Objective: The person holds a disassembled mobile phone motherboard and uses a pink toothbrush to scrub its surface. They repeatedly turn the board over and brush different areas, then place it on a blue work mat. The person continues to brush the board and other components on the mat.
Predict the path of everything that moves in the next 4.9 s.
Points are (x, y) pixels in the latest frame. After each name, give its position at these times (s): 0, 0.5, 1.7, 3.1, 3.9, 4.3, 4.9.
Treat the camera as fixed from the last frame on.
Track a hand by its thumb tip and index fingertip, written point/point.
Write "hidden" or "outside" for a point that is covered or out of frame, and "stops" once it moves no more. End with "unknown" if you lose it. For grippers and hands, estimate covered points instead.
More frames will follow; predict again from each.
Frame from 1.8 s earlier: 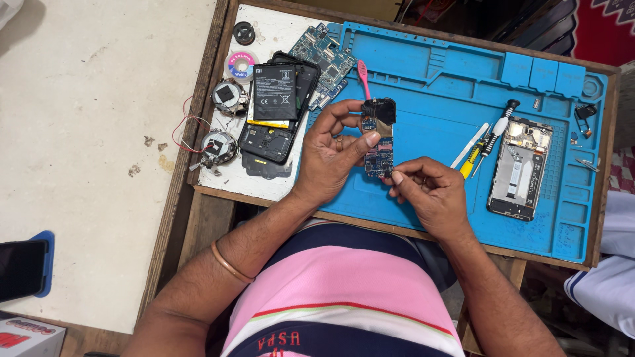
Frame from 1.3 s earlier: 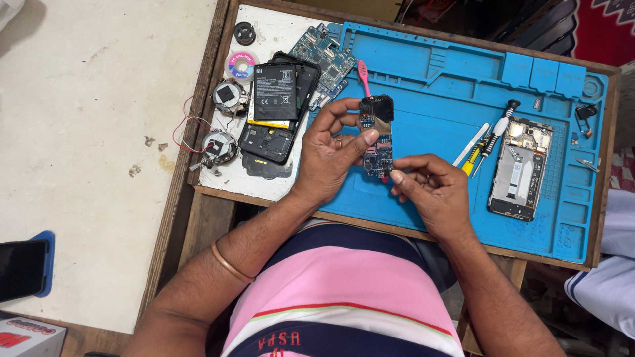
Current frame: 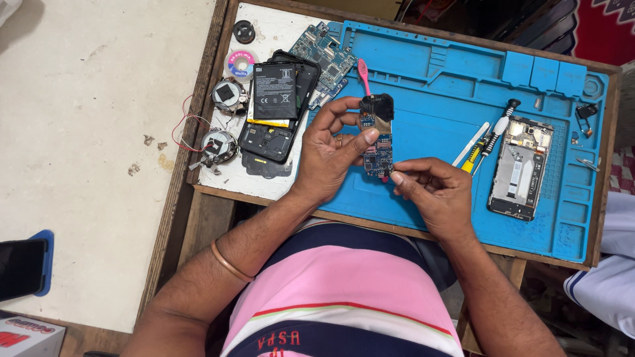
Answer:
blue phone motherboard with small screen: (377, 136) (376, 135) (390, 155) (397, 172) stops
left hand: (372, 133)/(364, 101) (372, 132)/(363, 100) (387, 152)/(383, 118) (393, 168)/(398, 135) (389, 153)/(397, 148) stops
right hand: (396, 178)/(398, 167) (400, 175)/(402, 157) (406, 171)/(403, 157) (418, 162)/(412, 162) (415, 165)/(411, 164) stops

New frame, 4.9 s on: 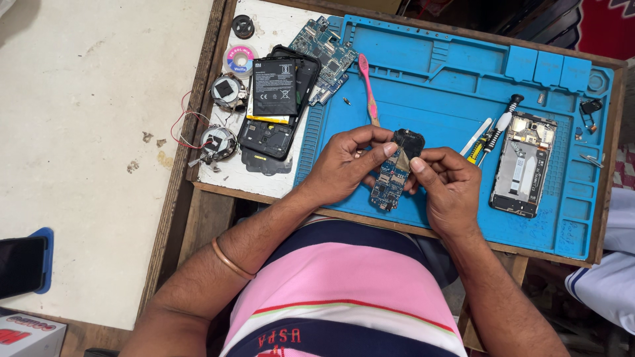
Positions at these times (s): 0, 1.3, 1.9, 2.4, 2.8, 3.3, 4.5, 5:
left hand: (391, 148)/(399, 142) (392, 153)/(400, 151) (388, 150)/(393, 143) (392, 166)/(405, 151) (389, 162)/(402, 148) (391, 169)/(402, 146) (393, 162)/(397, 153) (396, 174)/(402, 157)
right hand: (416, 162)/(412, 160) (422, 159)/(418, 159) (411, 170)/(407, 151) (402, 169)/(404, 146) (413, 164)/(430, 131) (417, 160)/(421, 144) (419, 162)/(420, 149) (423, 158)/(423, 149)

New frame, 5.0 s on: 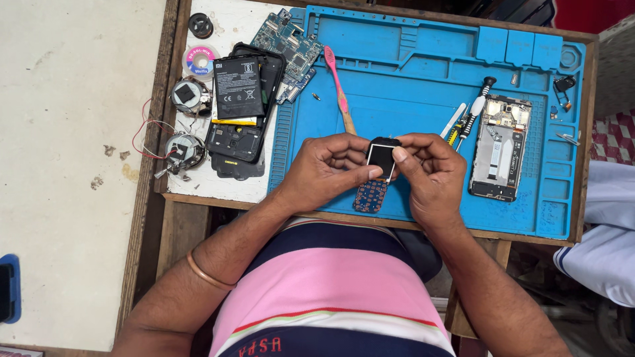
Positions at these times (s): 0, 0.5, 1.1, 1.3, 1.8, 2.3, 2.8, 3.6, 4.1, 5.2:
blue phone motherboard with small screen: (377, 175) (371, 167) (371, 169) (371, 169) (377, 167) (371, 163) (375, 164) (375, 154) (365, 151) (363, 168)
left hand: (371, 171)/(377, 152) (365, 156)/(365, 153) (368, 164)/(368, 154) (368, 163)/(369, 155) (370, 169)/(376, 146) (366, 157)/(369, 144) (366, 160)/(371, 142) (370, 160)/(367, 141) (378, 168)/(368, 124) (377, 182)/(375, 140)
right hand: (398, 151)/(399, 142) (386, 161)/(389, 134) (391, 155)/(390, 138) (391, 157)/(391, 140) (399, 152)/(400, 136) (388, 159)/(391, 130) (387, 160)/(394, 128) (387, 164)/(393, 150) (383, 166)/(387, 155) (396, 177)/(392, 134)

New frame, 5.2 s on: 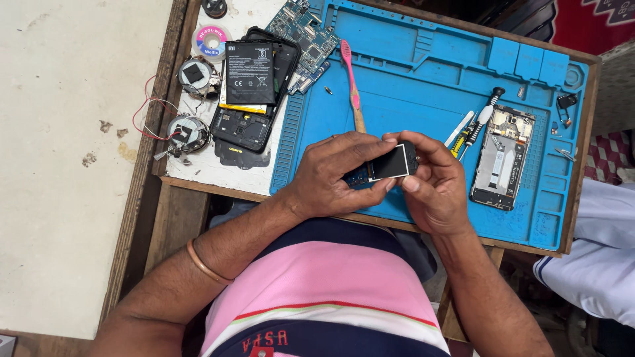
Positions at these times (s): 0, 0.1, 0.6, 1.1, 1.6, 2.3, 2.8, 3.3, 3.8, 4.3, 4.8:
blue phone motherboard with small screen: (375, 169) (375, 167) (377, 169) (377, 169) (377, 168) (387, 151) (379, 164) (384, 167) (383, 163) (383, 162) (387, 167)
left hand: (389, 184)/(394, 141) (389, 184)/(394, 141) (389, 186)/(394, 143) (389, 190)/(396, 146) (391, 189)/(399, 145) (382, 158)/(394, 136) (376, 144)/(393, 151) (377, 147)/(388, 119) (377, 143)/(389, 120) (382, 150)/(391, 117) (386, 156)/(399, 124)
right hand: (408, 179)/(405, 136) (410, 179)/(408, 136) (415, 181)/(412, 138) (409, 191)/(414, 144) (408, 191)/(411, 144) (414, 156)/(410, 137) (413, 149)/(409, 141) (413, 147)/(411, 135) (406, 151)/(407, 142) (410, 143)/(407, 138) (404, 150)/(405, 145)

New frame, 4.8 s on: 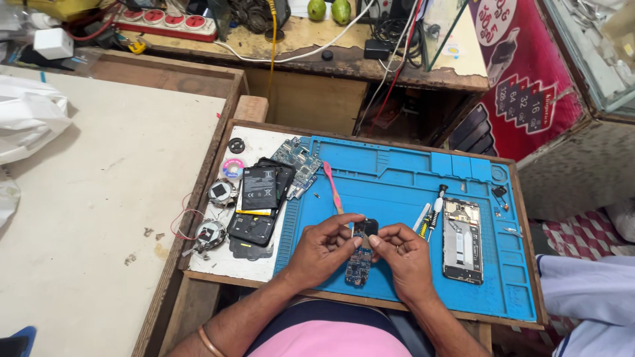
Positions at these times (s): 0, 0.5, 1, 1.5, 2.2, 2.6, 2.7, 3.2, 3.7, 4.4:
blue phone motherboard with small screen: (362, 253) (363, 254) (363, 250) (362, 248) (361, 247) (357, 240) stops
left hand: (357, 243)/(363, 219) (359, 245)/(360, 214) (358, 243)/(360, 214) (357, 242)/(360, 212) (365, 263)/(363, 242) (364, 258)/(355, 235) (364, 258)/(355, 233) (362, 252)/(356, 224) (357, 245)/(354, 225) (353, 240)/(354, 220)
right hand: (375, 239)/(376, 236) (378, 238)/(378, 238) (379, 235)/(380, 236) (378, 236)/(379, 235) (372, 249)/(371, 225) (377, 252)/(369, 224) (376, 251)/(367, 223) (379, 241)/(369, 223) (374, 242)/(367, 224) (382, 236)/(372, 222)

